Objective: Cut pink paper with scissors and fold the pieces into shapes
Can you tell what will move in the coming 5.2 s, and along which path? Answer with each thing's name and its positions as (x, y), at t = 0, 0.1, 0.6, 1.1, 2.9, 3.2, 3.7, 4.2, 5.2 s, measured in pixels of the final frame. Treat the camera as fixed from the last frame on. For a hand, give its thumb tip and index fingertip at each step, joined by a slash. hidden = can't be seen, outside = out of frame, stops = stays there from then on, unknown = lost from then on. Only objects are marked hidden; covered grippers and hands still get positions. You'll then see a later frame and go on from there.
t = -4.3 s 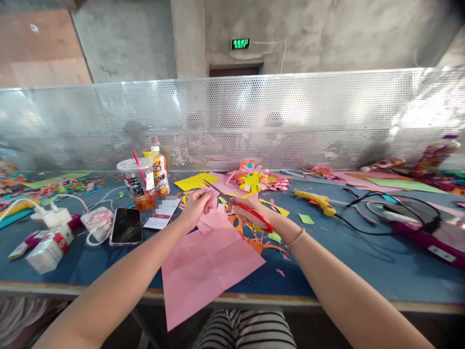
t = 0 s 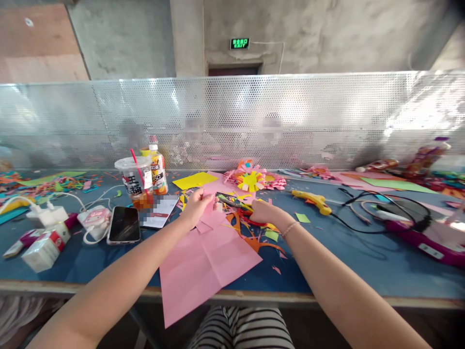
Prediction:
red and yellow scissors: (238, 205) (238, 204) (234, 202) (235, 205) (235, 205) (235, 205) (234, 202) (241, 201) (265, 205)
small pink paper piece: (210, 200) (209, 198) (209, 194) (209, 196) (209, 196) (209, 196) (209, 195) (210, 196) (219, 203)
right hand: (253, 217)/(253, 213) (254, 215)/(253, 212) (230, 208)/(235, 207) (229, 209)/(234, 212) (230, 208)/(236, 213) (230, 209)/(237, 213) (228, 206)/(236, 210) (240, 204)/(244, 198) (226, 204)/(232, 205)

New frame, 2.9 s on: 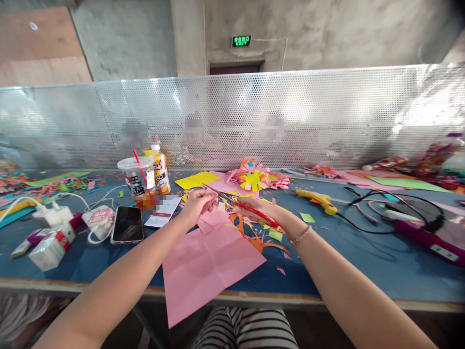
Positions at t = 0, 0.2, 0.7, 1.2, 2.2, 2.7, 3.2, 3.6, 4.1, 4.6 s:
red and yellow scissors: (238, 205) (238, 204) (238, 201) (244, 200) (269, 204) stops
small pink paper piece: (212, 196) (212, 196) (211, 195) (212, 196) (222, 202) (224, 200) (225, 202) (223, 202) (224, 200) (227, 198)
left hand: (216, 194)/(216, 199) (216, 194)/(216, 198) (215, 194)/(215, 197) (213, 195)/(217, 190) (221, 202)/(223, 197) (222, 203)/(222, 197) (217, 201)/(219, 198) (219, 202)/(221, 197) (222, 199)/(223, 196) (215, 193)/(215, 193)
right hand: (234, 208)/(239, 213) (233, 208)/(241, 213) (231, 206)/(239, 210) (243, 203)/(247, 198) (229, 203)/(235, 204) (231, 202)/(234, 200) (233, 201)/(230, 198) (231, 200)/(228, 197) (231, 198)/(233, 201) (240, 194)/(232, 191)

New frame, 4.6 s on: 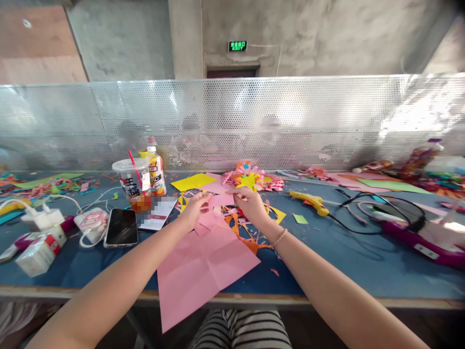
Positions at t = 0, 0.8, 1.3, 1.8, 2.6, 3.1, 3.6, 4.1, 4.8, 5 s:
left hand: (210, 195)/(210, 195) (214, 198)/(211, 194) (218, 201)/(217, 193) (220, 205)/(218, 197) (222, 205)/(219, 194) (221, 205)/(219, 195) (221, 208)/(219, 198) (221, 209)/(217, 199) (218, 206)/(217, 200) (218, 206)/(217, 199)
right hand: (236, 196)/(227, 193) (230, 201)/(221, 198) (232, 205)/(222, 199) (229, 205)/(226, 198) (229, 205)/(223, 201) (227, 207)/(224, 203) (225, 209)/(228, 206) (229, 208)/(225, 203) stops

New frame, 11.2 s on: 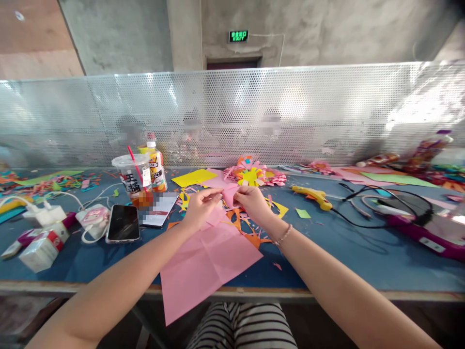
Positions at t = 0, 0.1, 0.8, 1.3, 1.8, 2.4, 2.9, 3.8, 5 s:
right hand: (231, 195)/(232, 200) (232, 196)/(232, 200) (229, 199)/(234, 203) (232, 198)/(235, 204) (229, 199)/(233, 204) (227, 198)/(223, 193) (227, 193)/(226, 189) stops

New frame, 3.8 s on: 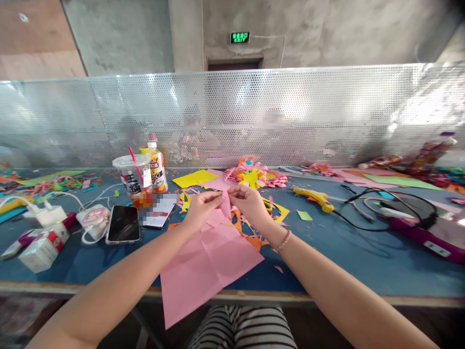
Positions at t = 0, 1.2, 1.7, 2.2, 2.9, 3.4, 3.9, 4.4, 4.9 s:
small pink paper piece: (225, 203) (224, 204) (223, 200) (224, 196) (222, 194) (222, 193) (220, 191) (223, 193) (223, 194)
left hand: (224, 198)/(226, 194) (224, 197)/(227, 196) (224, 197)/(225, 196) (223, 196)/(220, 193) (220, 196)/(220, 192) (221, 196)/(220, 192) (224, 199)/(216, 182) (218, 195)/(219, 187) (218, 193)/(221, 185)

